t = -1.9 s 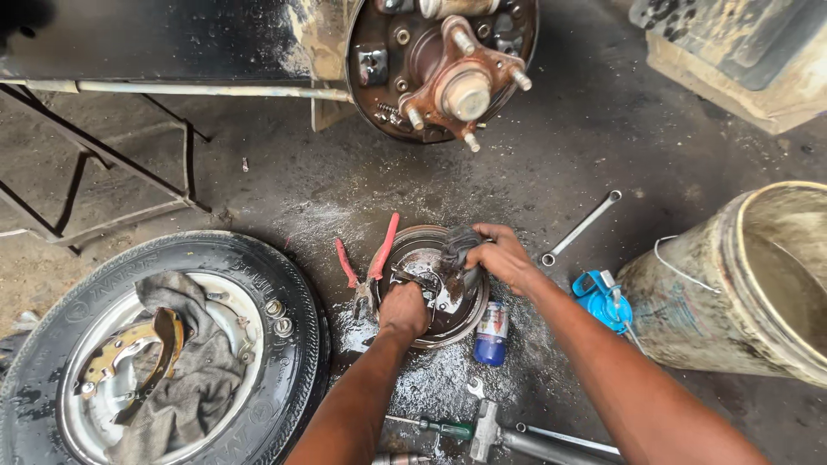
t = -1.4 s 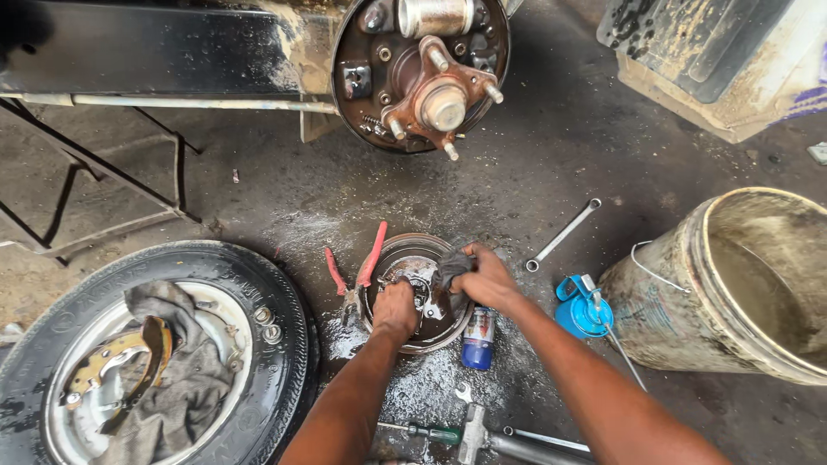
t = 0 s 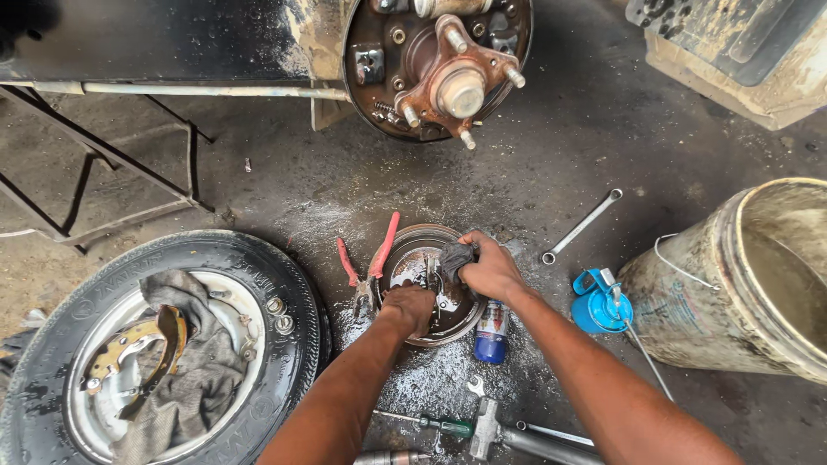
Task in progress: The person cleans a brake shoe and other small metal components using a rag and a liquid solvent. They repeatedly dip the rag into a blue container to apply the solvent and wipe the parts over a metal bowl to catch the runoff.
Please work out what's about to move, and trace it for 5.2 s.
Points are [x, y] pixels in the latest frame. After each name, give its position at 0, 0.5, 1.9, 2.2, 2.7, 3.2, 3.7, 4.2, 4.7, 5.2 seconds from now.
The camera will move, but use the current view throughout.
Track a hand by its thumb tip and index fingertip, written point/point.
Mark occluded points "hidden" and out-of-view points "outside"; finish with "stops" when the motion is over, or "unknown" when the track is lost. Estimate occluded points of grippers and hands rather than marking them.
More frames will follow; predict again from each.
dark gray rag: [456, 258] [456, 261] hidden [454, 293] [474, 313] [425, 281] [436, 250] [425, 284] [430, 263] [431, 280]
metal brake adjuster lever: hidden [427, 265] [408, 292] [422, 283] [417, 268] [426, 279] [435, 290] [410, 263] [429, 299] [427, 300]
left hand: [418, 323]/[419, 308] [432, 273]/[430, 265] [404, 269]/[413, 278] [411, 255]/[420, 273] [398, 236]/[420, 249] [413, 254]/[432, 255] [419, 256]/[446, 260] [403, 249]/[436, 252] [416, 257]/[444, 263] [417, 259]/[444, 263]
right hand: [464, 272]/[462, 244] [466, 270]/[463, 248] [426, 303]/[448, 293] [436, 283]/[457, 272] [437, 305]/[440, 268] [414, 294]/[406, 266] [426, 256]/[426, 236] [429, 290]/[410, 274] [436, 268]/[423, 253] [441, 280]/[422, 265]

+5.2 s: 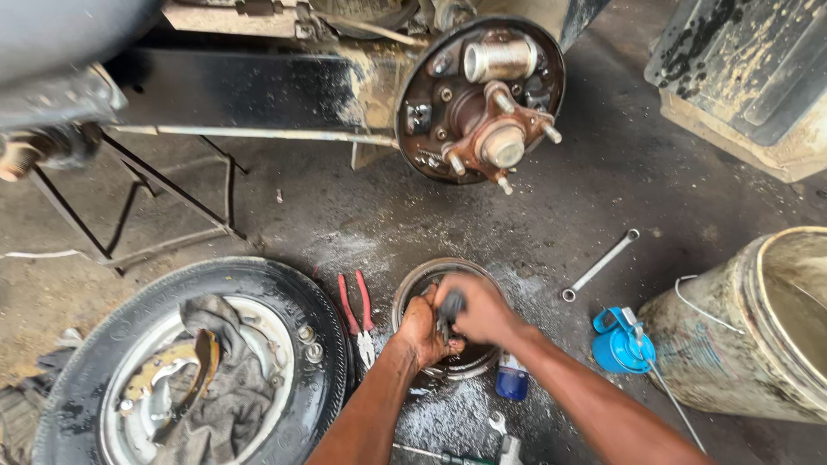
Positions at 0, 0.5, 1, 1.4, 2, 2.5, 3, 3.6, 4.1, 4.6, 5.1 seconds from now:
dark gray rag: [450, 307] [451, 311] [445, 302] [468, 287] [438, 299] [476, 270] [459, 253] [443, 265] [444, 276] [450, 300] [471, 288]
metal brake adjuster lever: [443, 327] [443, 330] [426, 299] [412, 276] [428, 272] [429, 294] [448, 311] hidden hidden [436, 281] [452, 306]
left hand: [434, 286]/[461, 290] [433, 280]/[463, 292] [420, 264]/[435, 274] [406, 252]/[419, 270] [425, 270]/[448, 272] [413, 260]/[439, 279] [438, 268]/[459, 261] [436, 271]/[451, 259] [430, 273]/[455, 268] [432, 283]/[452, 279] [451, 283]/[465, 274]
right hand: [459, 307]/[441, 292] [458, 311]/[439, 298] [435, 322]/[432, 300] [453, 281]/[460, 259] [423, 298]/[426, 275] [471, 241]/[493, 235] [451, 243]/[477, 235] [444, 266]/[454, 255] [427, 271]/[440, 256] [433, 286]/[439, 269] [463, 266]/[468, 260]

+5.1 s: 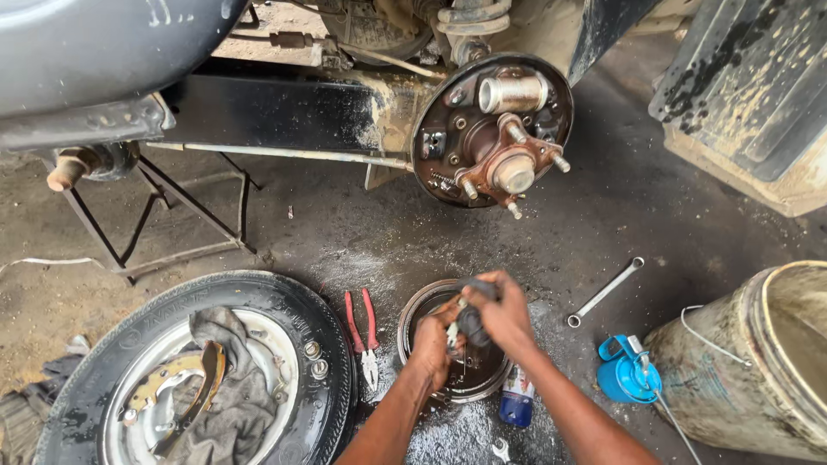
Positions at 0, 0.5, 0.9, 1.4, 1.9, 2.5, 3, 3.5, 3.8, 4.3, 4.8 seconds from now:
dark gray rag: [474, 313] [466, 307] [481, 307] [473, 310] [475, 310] [461, 294] [446, 325] [447, 334] [466, 313] [464, 300] [479, 295]
metal brake adjuster lever: [455, 329] [454, 343] [447, 328] [457, 336] [457, 338] [444, 321] [428, 334] [428, 345] [441, 339] [443, 334] [435, 324]
left hand: [454, 307]/[468, 299] [448, 309]/[458, 300] [442, 310]/[449, 302] [454, 310]/[464, 304] [453, 310]/[463, 302] [436, 296]/[450, 288] [424, 302]/[439, 300] [425, 306]/[439, 295] [439, 307]/[451, 297] [442, 309]/[451, 298] [430, 298]/[447, 298]
right hand: [467, 290]/[471, 284] [461, 298]/[464, 284] [481, 289]/[477, 278] [471, 293]/[481, 285] [472, 290]/[478, 280] [452, 299]/[452, 283] [431, 320]/[427, 306] [429, 330]/[423, 318] [448, 305]/[448, 293] [452, 301]/[451, 285] [469, 272]/[475, 262]

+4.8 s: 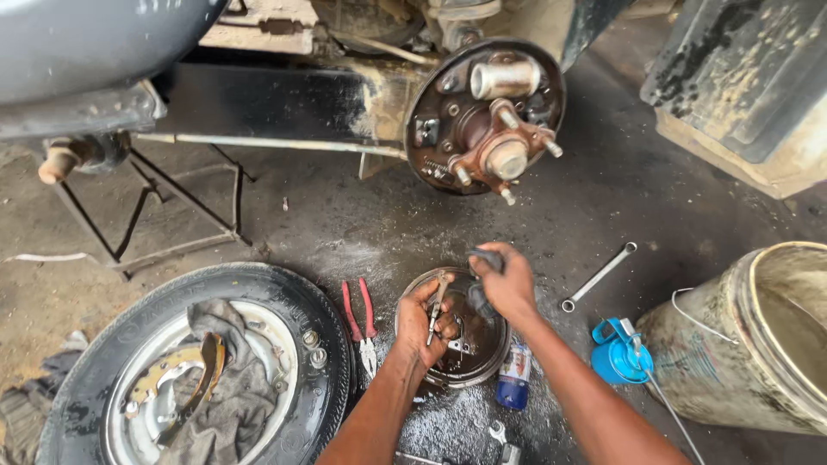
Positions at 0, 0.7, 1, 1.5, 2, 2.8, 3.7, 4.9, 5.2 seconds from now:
dark gray rag: [482, 278] [447, 284] [447, 304] [498, 305] [464, 321] stops
blue container with label: [514, 377] [514, 377] [514, 377] [514, 377] [514, 377] outside [817, 313] [577, 296] [582, 299]
metal brake adjuster lever: [437, 307] [434, 311] [436, 315] [406, 305] [428, 327] [503, 298] [479, 309] [481, 248] [496, 242]
left hand: [432, 282]/[449, 281] [425, 280]/[445, 276] [427, 276]/[449, 275] [396, 264]/[414, 281] [439, 306]/[442, 294] [487, 239]/[504, 256] [470, 273]/[482, 270] [494, 241]/[485, 252] [499, 250]/[496, 242]
right hand: [471, 256]/[477, 246] [442, 280]/[444, 270] [435, 298]/[437, 285] [482, 293]/[480, 281] [518, 357]/[524, 320] [801, 266]/outside [806, 291]/[822, 289] [541, 290]/[583, 267] [545, 297]/[587, 274]

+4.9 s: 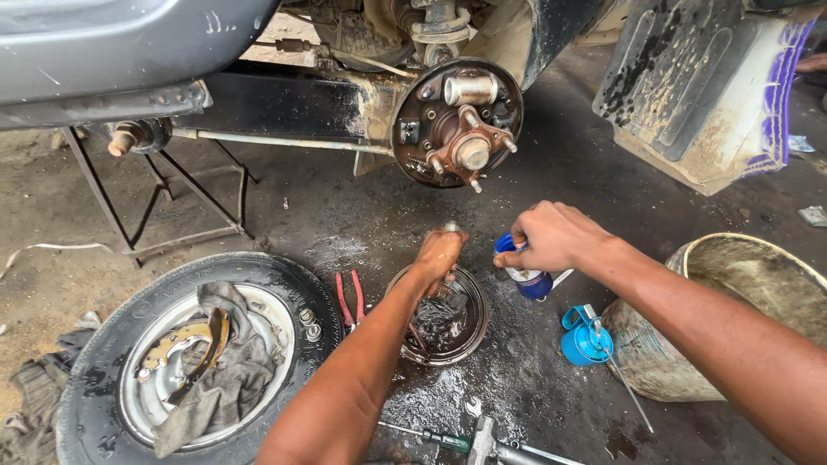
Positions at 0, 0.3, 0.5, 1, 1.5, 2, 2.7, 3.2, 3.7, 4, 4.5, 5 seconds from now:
dark gray rag: [443, 311] [443, 311] [443, 311] [443, 311] [443, 311] [443, 311] [443, 311] [443, 311] [443, 311] [435, 312] [450, 294] [438, 303]
blue container with label: [525, 267] [535, 272] [531, 279] [469, 281] [395, 295] [434, 297] [502, 291] [509, 286] [508, 337] [496, 335] stops
metal brake adjuster lever: [451, 236] [463, 230] [463, 229] [352, 253] [131, 350] [132, 360] [134, 379] stops
small metal springs and pins: hidden hidden hidden hidden hidden hidden hidden [420, 337] [410, 319] [409, 321] [417, 306] [417, 313]
left hand: [465, 235]/[459, 246] [469, 242]/[466, 236] [454, 251]/[457, 234] [361, 259]/[356, 265] [144, 351]/[131, 363] [202, 306]/[199, 306] [448, 343]/[434, 330] [428, 320]/[429, 320] [417, 305]/[418, 310] [411, 309]/[415, 315] [414, 314]/[414, 318] [420, 307]/[414, 307]
right hand: [500, 268]/[535, 251] [504, 275]/[539, 257] [498, 280]/[530, 262] [460, 281]/[488, 264] [418, 286]/[438, 270] [461, 290]/[479, 275] [495, 306]/[511, 288] [508, 313]/[531, 311] [509, 373]/[538, 356] [456, 324]/[448, 295] [453, 300]/[446, 279] [431, 300]/[435, 292]

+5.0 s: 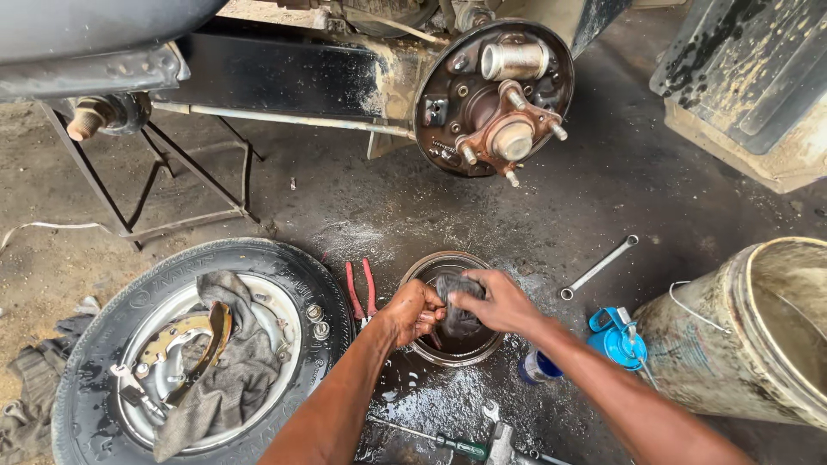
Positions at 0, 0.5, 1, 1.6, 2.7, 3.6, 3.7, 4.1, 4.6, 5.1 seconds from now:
dark gray rag: [459, 300] [462, 311] [455, 291] [464, 280] [485, 285] [450, 299] [454, 296] [460, 321] [449, 289] [450, 292]
small metal springs and pins: [435, 310] [435, 302] [435, 294] [444, 294] [429, 315] [433, 276] [438, 276] [452, 289] [432, 281] [445, 280]
left hand: [439, 304]/[433, 303] [443, 308]/[452, 306] [432, 297]/[442, 295] [436, 297]/[440, 299] [429, 297]/[435, 306] [424, 268]/[429, 273] [426, 268]/[433, 275] [438, 281]/[443, 278] [417, 276]/[418, 276] [439, 288]/[437, 299]
right hand: [452, 298]/[456, 288] [467, 296]/[467, 278] [462, 296]/[457, 290] [477, 274]/[467, 269] [495, 259]/[484, 266] [446, 284]/[449, 274] [448, 278]/[450, 269] [464, 277]/[461, 275] [446, 286]/[457, 254] [452, 279]/[451, 267]

